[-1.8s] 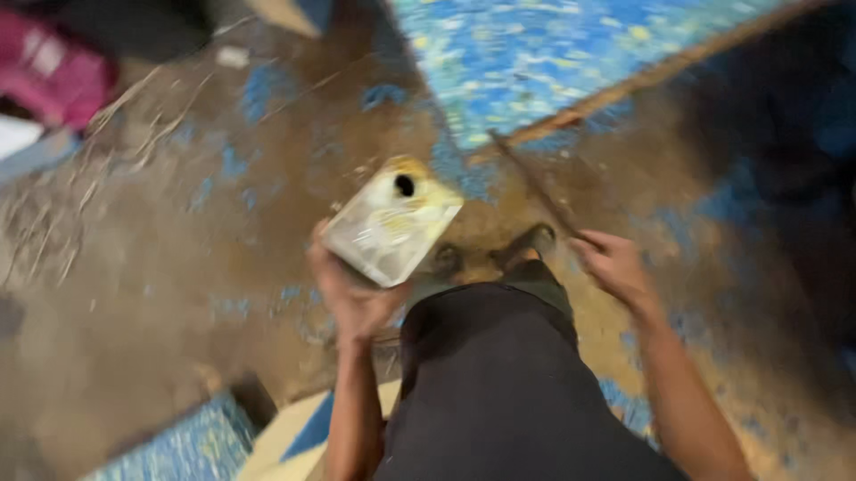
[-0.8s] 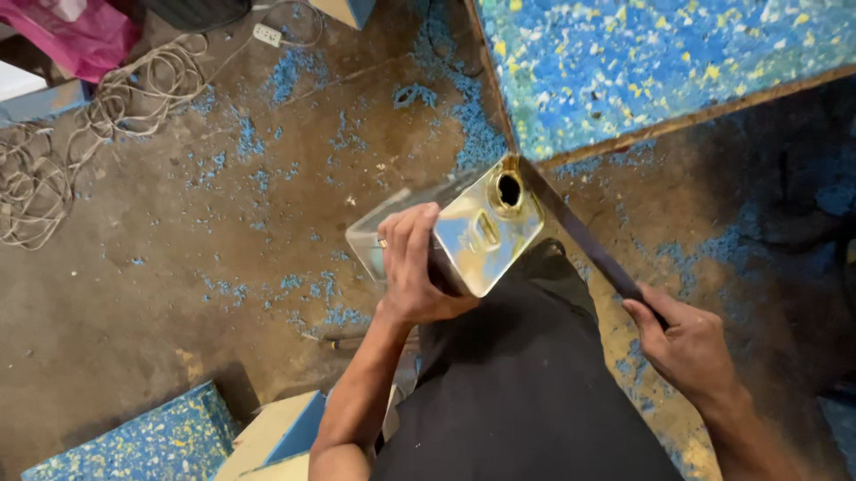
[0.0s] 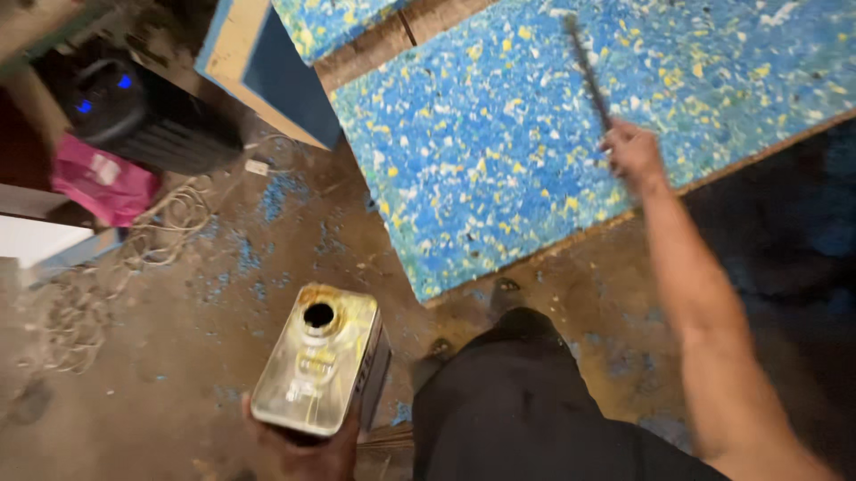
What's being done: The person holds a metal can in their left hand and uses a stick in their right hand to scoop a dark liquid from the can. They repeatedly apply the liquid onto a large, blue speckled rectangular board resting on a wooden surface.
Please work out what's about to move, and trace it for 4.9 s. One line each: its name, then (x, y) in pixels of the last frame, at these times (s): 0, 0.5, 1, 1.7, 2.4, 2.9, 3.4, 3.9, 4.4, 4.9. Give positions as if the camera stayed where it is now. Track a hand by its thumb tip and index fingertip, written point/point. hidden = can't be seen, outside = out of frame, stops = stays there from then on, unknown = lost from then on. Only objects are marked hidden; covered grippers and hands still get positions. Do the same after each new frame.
rectangular metal can: (322, 366) (348, 363) (332, 339) (297, 350) (314, 315) (314, 320) (303, 346) (290, 367) (285, 360) (290, 322)
long flat dark stick: (599, 104) (522, 155) (460, 235) (470, 271) (661, 80) (637, 49) (543, 104) (445, 131) (436, 145) (434, 222)
left hand: (357, 399)/(253, 410) (374, 407)/(269, 399) (373, 378)/(278, 346) (333, 396)/(250, 349) (352, 360)/(231, 354) (355, 363)/(236, 366) (343, 382)/(233, 399) (324, 404)/(222, 408) (317, 397)/(222, 390) (324, 362)/(250, 340)
right hand: (609, 137)/(602, 122) (561, 175)/(541, 161) (551, 231)/(507, 209) (523, 277)/(521, 275) (666, 115)/(668, 92) (647, 86)/(636, 80) (554, 137)/(540, 109) (468, 169)/(452, 142) (438, 162)/(437, 171) (502, 212)/(487, 201)

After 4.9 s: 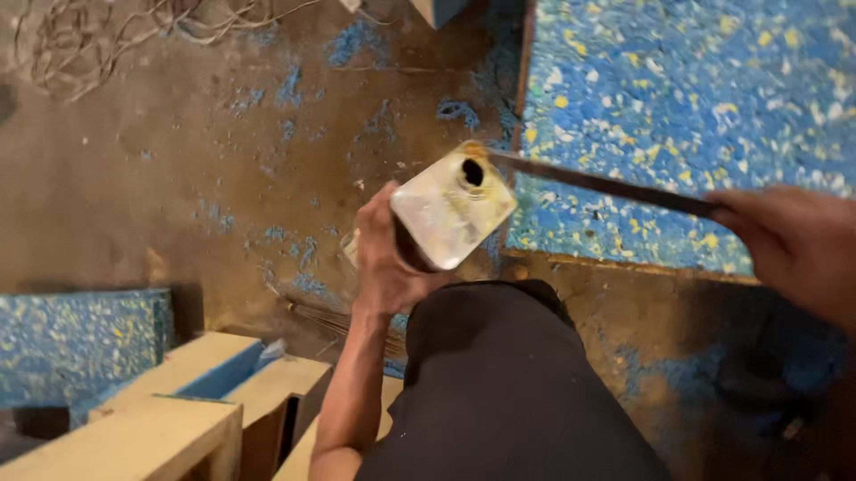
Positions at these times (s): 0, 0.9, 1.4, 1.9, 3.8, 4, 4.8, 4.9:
rectangular metal can: (448, 210) (495, 236) (425, 228) (371, 261) (434, 213) (424, 229) (530, 258) (525, 253)
long flat dark stick: (622, 190) (597, 247) (711, 179) (710, 140) (630, 223) (624, 220) (690, 238) (746, 232)
left hand: (455, 267)/(401, 205) (488, 301)/(433, 209) (440, 300)/(332, 244) (393, 316)/(283, 276) (439, 277)/(383, 188) (440, 289)/(400, 205) (522, 330)/(458, 242) (524, 323)/(447, 248)
right hand: (720, 225)/(706, 204) (640, 291)/(628, 280) (693, 231)/(685, 209) (700, 188)/(703, 154) (741, 267)/(752, 263) (626, 230)/(611, 201) (691, 283)/(694, 306) (730, 274)/(725, 261)

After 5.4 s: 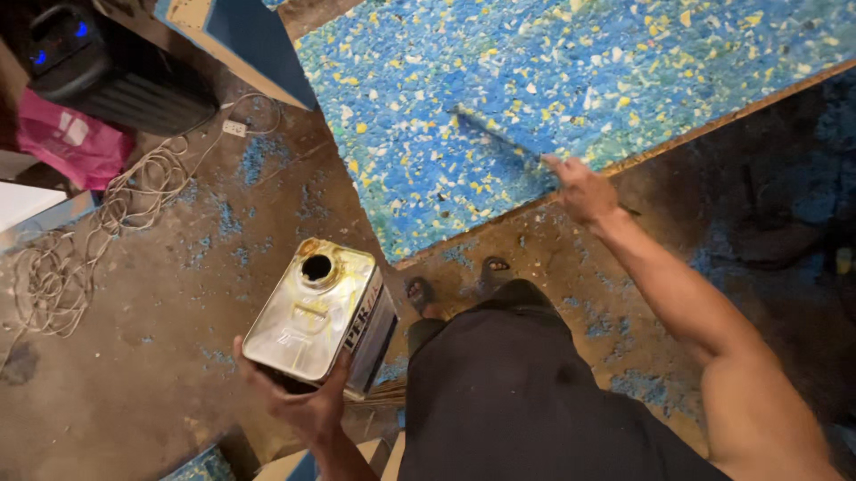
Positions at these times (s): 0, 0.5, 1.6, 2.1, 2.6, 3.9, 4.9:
rectangular metal can: (322, 317) (322, 304) (313, 339) (271, 353) (242, 337) (237, 373) (257, 353)
long flat dark stick: (528, 155) (521, 187) (476, 299) (482, 310) (514, 206) (419, 219) (364, 290)
left hand: (347, 360)/(239, 348) (346, 346)/(242, 335) (338, 387)/(272, 331) (292, 400)/(224, 340) (271, 396)/(160, 362) (270, 417)/(163, 408) (306, 378)/(214, 344)
right hand: (570, 171)/(553, 158) (563, 209)/(544, 193) (451, 334)/(426, 304) (535, 341)/(532, 329) (523, 251)/(517, 240) (450, 241)/(424, 217) (418, 303)/(385, 273)

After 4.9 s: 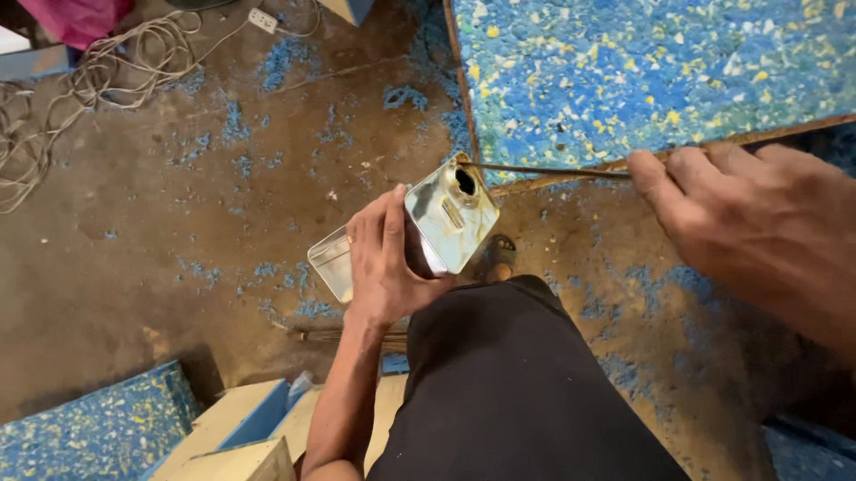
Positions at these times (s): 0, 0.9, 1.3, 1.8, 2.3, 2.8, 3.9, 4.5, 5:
rectangular metal can: (425, 227) (490, 233) (483, 198) (418, 215) (399, 220) (388, 219) (568, 250) (699, 229) (802, 188)
long flat dark stick: (602, 174) (618, 240) (698, 181) (684, 158) (602, 145) (539, 225) (673, 192) (724, 220) (790, 255)
left hand: (454, 270)/(400, 200) (496, 289)/(448, 205) (489, 264)/(402, 182) (431, 267)/(339, 209) (413, 273)/(319, 220) (401, 270)/(310, 215) (566, 308)/(503, 227) (694, 299)/(647, 219) (789, 259)/(808, 185)
right hand: (685, 193)/(650, 156) (678, 276)/(661, 277) (682, 229)/(688, 213) (679, 202)/(673, 172) (607, 209)/(606, 190) (566, 258)/(555, 241) (670, 234)/(660, 226) (751, 273)/(735, 253) (847, 328)/(824, 304)

